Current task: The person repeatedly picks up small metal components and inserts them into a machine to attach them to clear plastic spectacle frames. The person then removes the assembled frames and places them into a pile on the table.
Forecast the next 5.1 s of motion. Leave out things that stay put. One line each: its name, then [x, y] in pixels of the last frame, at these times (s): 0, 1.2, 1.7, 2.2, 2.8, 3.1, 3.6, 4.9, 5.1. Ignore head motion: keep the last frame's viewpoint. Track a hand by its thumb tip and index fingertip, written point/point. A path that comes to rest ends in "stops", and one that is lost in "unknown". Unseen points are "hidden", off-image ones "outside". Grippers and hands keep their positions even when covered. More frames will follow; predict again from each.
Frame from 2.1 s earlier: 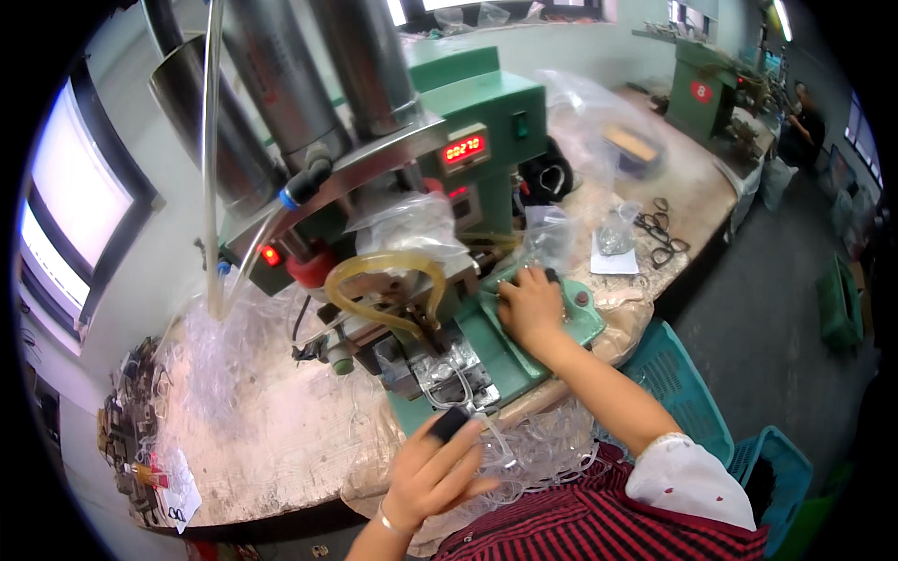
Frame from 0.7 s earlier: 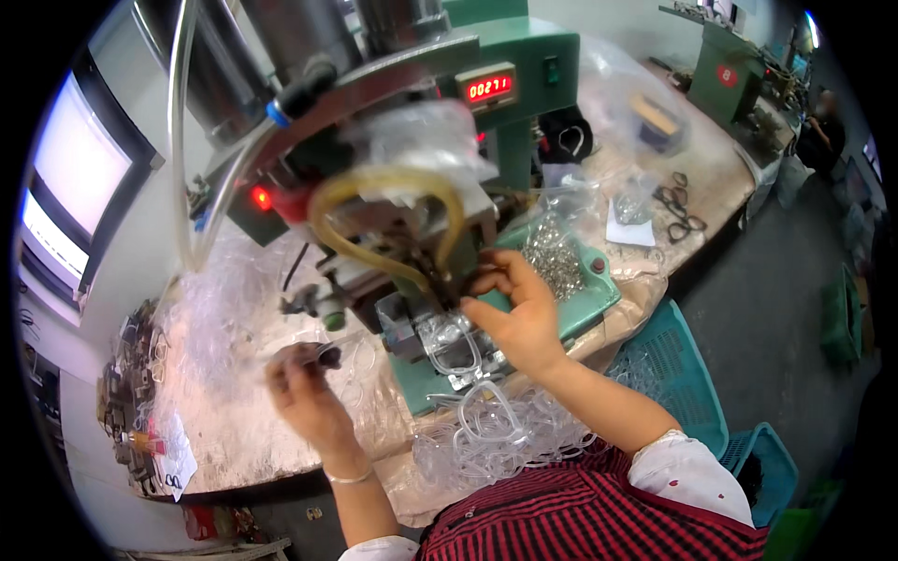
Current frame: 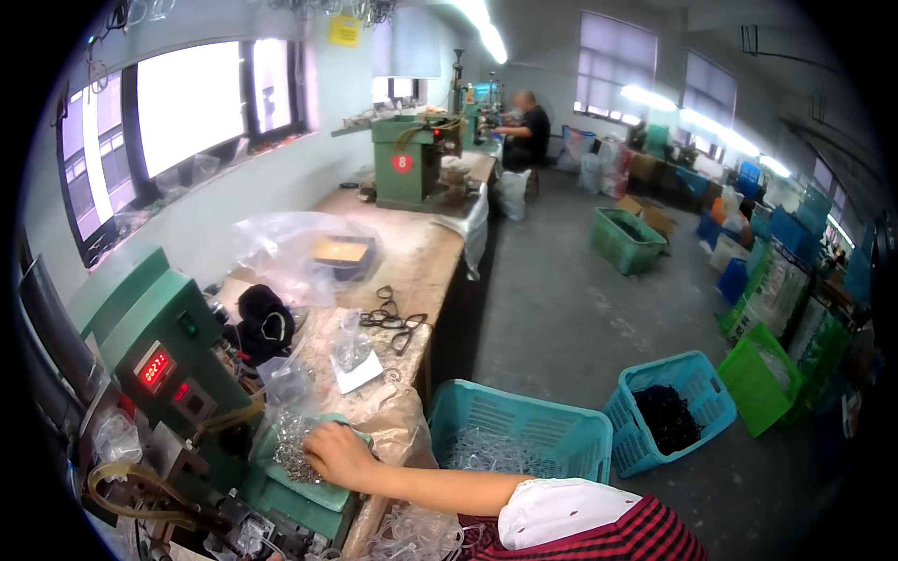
left hand: outside outside outside outside outside outside [280, 547]/[300, 552] [289, 553]/[312, 552] outside
right hand: [309, 459]/[310, 450] [286, 467]/[282, 459] [248, 514]/[233, 491] [250, 538]/[225, 499] [313, 468]/[312, 459] [295, 469]/[293, 462] [292, 456]/[290, 451] [306, 453]/[301, 448] [320, 430]/[314, 425]

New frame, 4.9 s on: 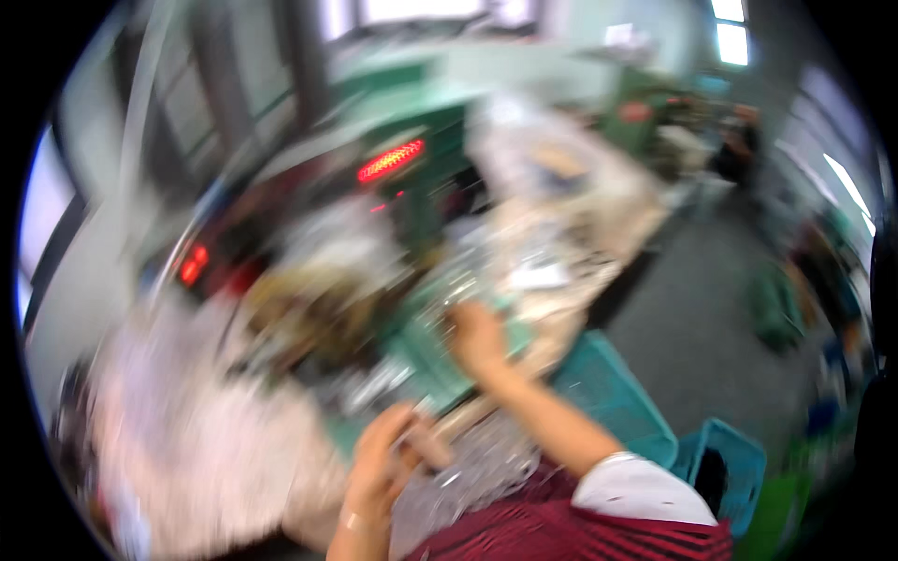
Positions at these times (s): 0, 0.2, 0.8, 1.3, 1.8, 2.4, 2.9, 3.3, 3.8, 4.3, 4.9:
clear plastic spectacle frame: [418, 418] [403, 435] [403, 435] [403, 435] hidden hidden hidden hidden hidden hidden hidden
clear plastic spectacle frame: hidden hidden hidden [249, 428] [369, 452] [405, 432] [405, 432] [405, 432] [405, 432] hidden hidden
clear plastic spectacle frame: hidden hidden hidden hidden hidden hidden hidden hidden [246, 445] [414, 428] [405, 432]
left hand: [389, 412]/[412, 422] [304, 443]/[313, 445] [269, 418]/[265, 409] [237, 424]/[241, 419] [353, 454]/[355, 442] [349, 483]/[349, 470] [257, 394]/[250, 398] [245, 386]/[241, 383] [235, 440]/[232, 420] [410, 441]/[415, 432] [204, 454]/[192, 440]
right hand: [453, 322]/[451, 315] [489, 308]/[486, 300] [504, 342]/[500, 333] [388, 359]/[394, 318] [420, 358]/[413, 326] [441, 316]/[440, 310] [458, 309]/[455, 299] [458, 339]/[452, 327] [380, 363]/[383, 319] [467, 327]/[468, 314] [492, 304]/[493, 298]

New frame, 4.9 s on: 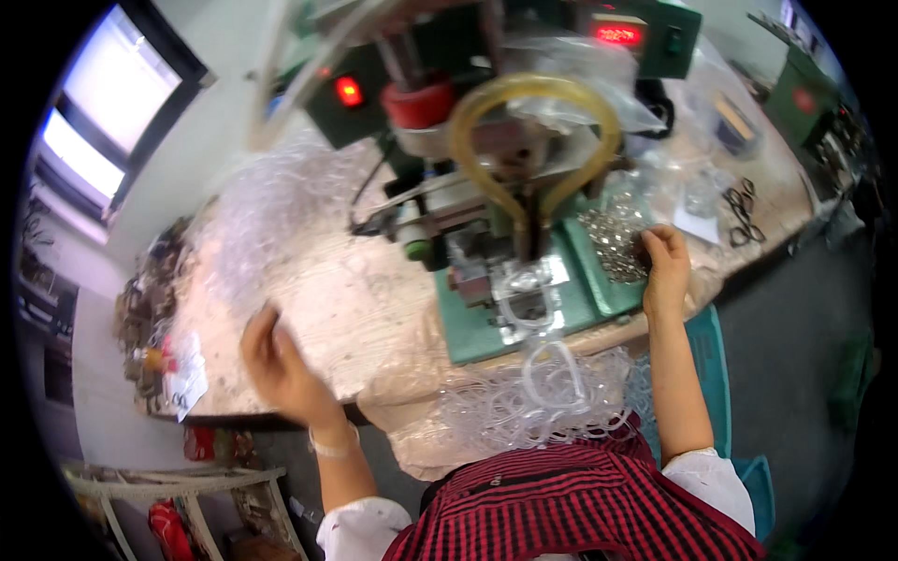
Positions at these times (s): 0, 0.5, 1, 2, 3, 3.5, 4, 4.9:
clear plastic spectacle frame: hidden hidden [344, 293] [338, 252] [362, 335] [349, 251] [535, 336] [533, 339]
left hand: [294, 323]/[284, 307] [364, 258]/[361, 251] [351, 290]/[354, 281] [322, 262]/[329, 239] [359, 343]/[360, 323] [326, 263]/[337, 242] [521, 350]/[533, 335] [495, 421]/[488, 414]
right hand: [640, 230]/[642, 225] [660, 274]/[659, 263] [534, 256]/[551, 213] [525, 262]/[541, 217] [566, 247]/[566, 232] [518, 261]/[542, 212] [602, 241]/[607, 201] [611, 237]/[609, 228]

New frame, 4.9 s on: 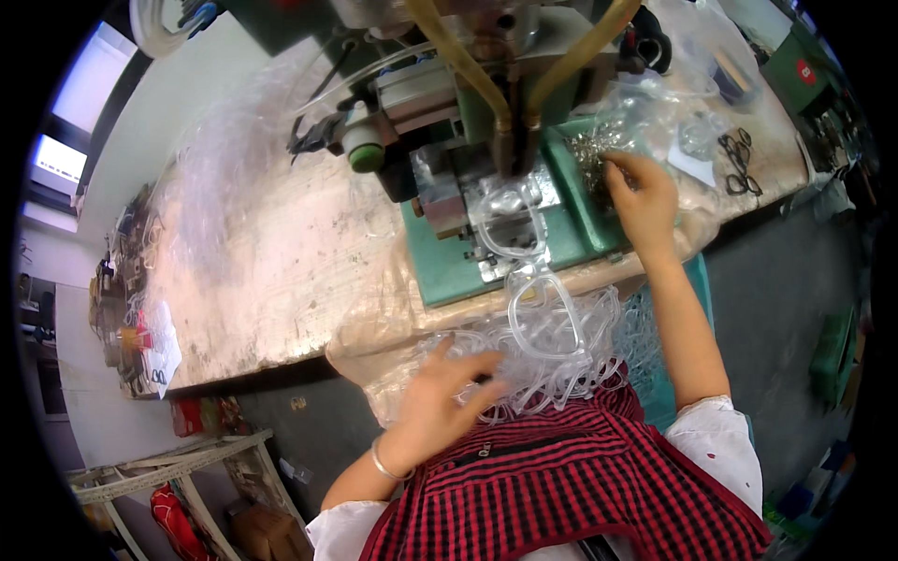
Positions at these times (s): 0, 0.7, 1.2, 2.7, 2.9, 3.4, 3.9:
heap of clear plastic spectacle frames: [232, 161] [232, 161] [232, 161] [232, 161] [232, 161] [271, 135] [332, 133]
left hand: [478, 370]/[471, 362] [450, 307]/[461, 297] [331, 166]/[319, 146] [336, 203]/[325, 178] [164, 214]/[158, 215] [199, 180]/[204, 184] [278, 143]/[271, 151]
right hand: [611, 168]/[609, 158] [576, 182]/[574, 161] [507, 177]/[526, 121] [643, 174]/[637, 162] [639, 183]/[644, 168] [693, 207]/[696, 197] [649, 186]/[646, 176]

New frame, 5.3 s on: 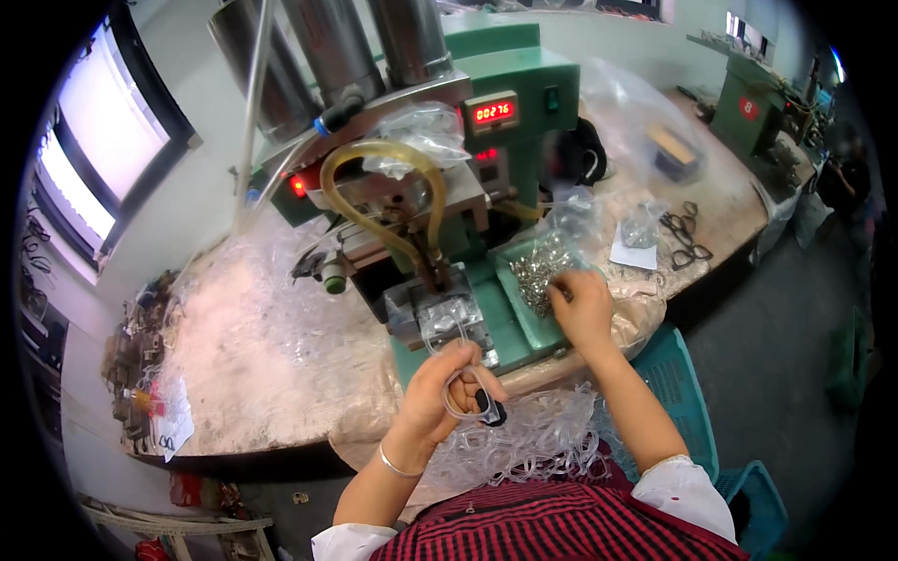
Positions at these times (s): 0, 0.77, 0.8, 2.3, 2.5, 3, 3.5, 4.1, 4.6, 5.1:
clear plastic spectacle frame: [457, 359] [491, 369] [491, 369] hidden hidden hidden hidden hidden hidden hidden
clear plastic spectacle frame: hidden hidden hidden [374, 394] [468, 367] [455, 347] hidden hidden [462, 371] hidden
clear plastic spectacle frame: hidden hidden hidden hidden hidden hidden hidden hidden [304, 331] [463, 361]
left hand: [461, 342]/[469, 360] [309, 382]/[312, 384] [305, 381]/[306, 383] [392, 357]/[397, 346] [460, 374]/[484, 350] [463, 374]/[485, 347] [322, 308]/[308, 301] [297, 313]/[310, 308] [292, 339]/[295, 326] [456, 379]/[459, 362]
right hand: [554, 289]/[558, 284] [552, 269]/[550, 264] [550, 268]/[547, 262] [473, 341]/[473, 283] [568, 319]/[575, 304] [542, 274]/[542, 270] [523, 293]/[522, 282] [553, 315]/[551, 304] [459, 301]/[475, 257] [533, 273]/[538, 240]

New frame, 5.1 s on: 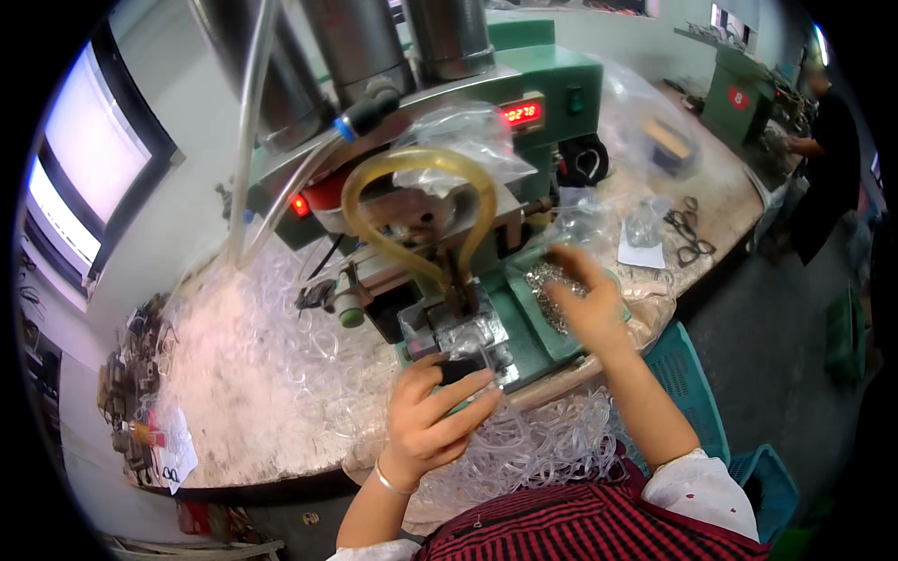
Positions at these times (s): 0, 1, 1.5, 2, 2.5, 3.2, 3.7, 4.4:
clear plastic spectacle frame: hidden hidden hidden [311, 395] [496, 398] [487, 394] stops
left hand: [484, 405]/[488, 389] [345, 397]/[330, 402] [301, 369]/[303, 384] [310, 404]/[299, 385] [486, 395]/[498, 384] [266, 446]/[260, 435] [333, 374]/[334, 362] [321, 343]/[315, 332]
right hand: [551, 285]/[553, 249] [553, 279]/[554, 272] [590, 329]/[586, 317] [477, 321]/[488, 273] [580, 273]/[583, 249] [573, 281]/[571, 273] [621, 323]/[619, 312] [467, 322]/[476, 273]

